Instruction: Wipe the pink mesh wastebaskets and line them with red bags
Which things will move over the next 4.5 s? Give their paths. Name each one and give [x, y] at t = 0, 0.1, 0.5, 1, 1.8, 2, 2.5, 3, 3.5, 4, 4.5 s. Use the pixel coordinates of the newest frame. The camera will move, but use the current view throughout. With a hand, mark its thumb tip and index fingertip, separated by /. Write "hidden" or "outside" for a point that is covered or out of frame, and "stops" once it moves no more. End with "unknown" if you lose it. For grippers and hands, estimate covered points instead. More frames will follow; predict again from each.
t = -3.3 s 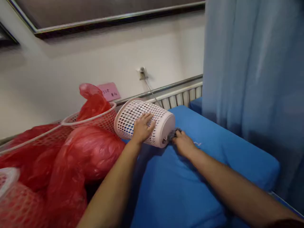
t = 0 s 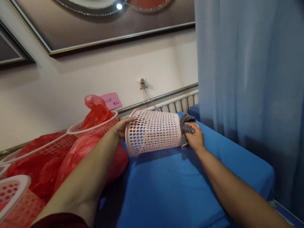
pink mesh wastebasket: hidden hidden [160, 134] [155, 137] [149, 132] [147, 132] [146, 134] [149, 134] [150, 134] [152, 132] [152, 132]
gray cleaning cloth: [187, 128] [192, 127] [193, 127] [187, 129] [161, 152] [154, 159] [163, 143] [168, 139] [167, 140] [173, 135] [157, 153]
right hand: [187, 132]/[183, 125] [192, 130]/[190, 122] [194, 129]/[193, 121] [186, 135]/[184, 127] unknown

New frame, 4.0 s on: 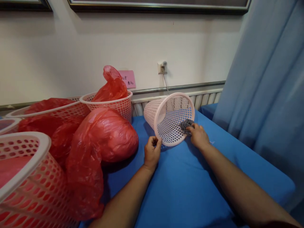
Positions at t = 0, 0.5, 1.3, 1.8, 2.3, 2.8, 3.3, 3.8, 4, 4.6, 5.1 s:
gray cleaning cloth: [187, 127] [168, 140] [172, 137] [179, 132] [180, 131] [187, 128] [186, 128] [186, 128] [171, 142] [171, 142] [174, 138]
left hand: [160, 138]/[159, 141] [159, 138]/[159, 140] [163, 141]/[162, 142] [162, 140]/[162, 141] [161, 139]/[160, 141] [160, 139]/[160, 141] [160, 139]/[160, 140] [160, 139]/[160, 141] [167, 143]/[166, 144] stops
right hand: [190, 137]/[182, 132] [178, 149]/[170, 139] [182, 148]/[171, 140] [187, 143]/[177, 137] [188, 142]/[178, 137] [189, 140]/[182, 135] [189, 141]/[181, 134] [190, 139]/[183, 133] [178, 150]/[168, 144] [178, 151]/[168, 144] [182, 148]/[172, 141]

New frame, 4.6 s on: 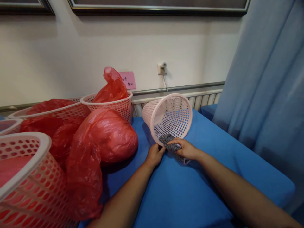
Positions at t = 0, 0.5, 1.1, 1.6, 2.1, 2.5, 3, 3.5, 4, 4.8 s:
gray cleaning cloth: [170, 143] [174, 139] [170, 143] [173, 139] [189, 124] [173, 148] [174, 138] [187, 126] [186, 125] [175, 139]
left hand: [167, 146]/[166, 144] [166, 144]/[165, 143] [166, 145]/[166, 144] [166, 143]/[165, 144] [155, 138]/[155, 145] [157, 139]/[157, 146] [164, 143]/[162, 146] [159, 138]/[158, 144] [156, 138]/[156, 144] [163, 141]/[163, 143]
right hand: [177, 151]/[167, 145] [181, 149]/[171, 142] [179, 150]/[169, 143] [182, 148]/[172, 142] [193, 135]/[186, 128] [180, 151]/[170, 144] [181, 147]/[173, 141] [190, 138]/[183, 131] [190, 137]/[183, 129] [183, 146]/[175, 139]

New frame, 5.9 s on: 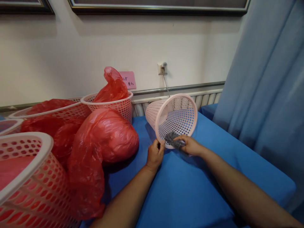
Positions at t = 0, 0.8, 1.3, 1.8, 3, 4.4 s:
pink mesh wastebasket: [172, 120] [176, 119] [174, 119] [170, 119] [163, 119] [170, 119]
gray cleaning cloth: [174, 140] [185, 130] [174, 142] [176, 142] [185, 131] [171, 141]
left hand: [164, 141]/[164, 143] [166, 142]/[165, 144] [171, 147]/[171, 145] [170, 145]/[169, 145] [164, 141]/[162, 145] [168, 144]/[167, 141]
right hand: [183, 147]/[174, 140] [189, 139]/[183, 130] [182, 146]/[174, 138] [183, 147]/[174, 141] [191, 139]/[183, 135] [176, 150]/[169, 142]

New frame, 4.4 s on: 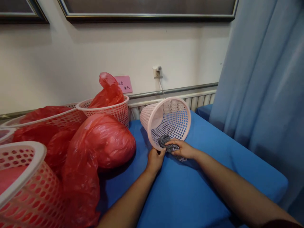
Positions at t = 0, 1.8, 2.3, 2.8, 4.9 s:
pink mesh wastebasket: [166, 122] [169, 127] [160, 121] [165, 124] [160, 124]
gray cleaning cloth: [168, 144] hidden [165, 163] [153, 119] [180, 140]
left hand: [165, 148]/[164, 144] [157, 145]/[156, 141] [156, 142]/[155, 139] [146, 143]/[154, 138] [153, 141]/[154, 139]

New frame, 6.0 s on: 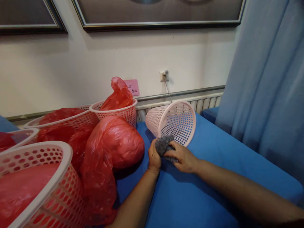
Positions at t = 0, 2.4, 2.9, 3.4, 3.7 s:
pink mesh wastebasket: [171, 123] [171, 122] [178, 125] [179, 124] [181, 125]
gray cleaning cloth: [165, 147] hidden [180, 145] [167, 146] [181, 152]
left hand: [157, 141]/[162, 139] [160, 140]/[158, 136] [161, 141]/[162, 136] [160, 143]/[164, 139] [168, 146]/[167, 137]

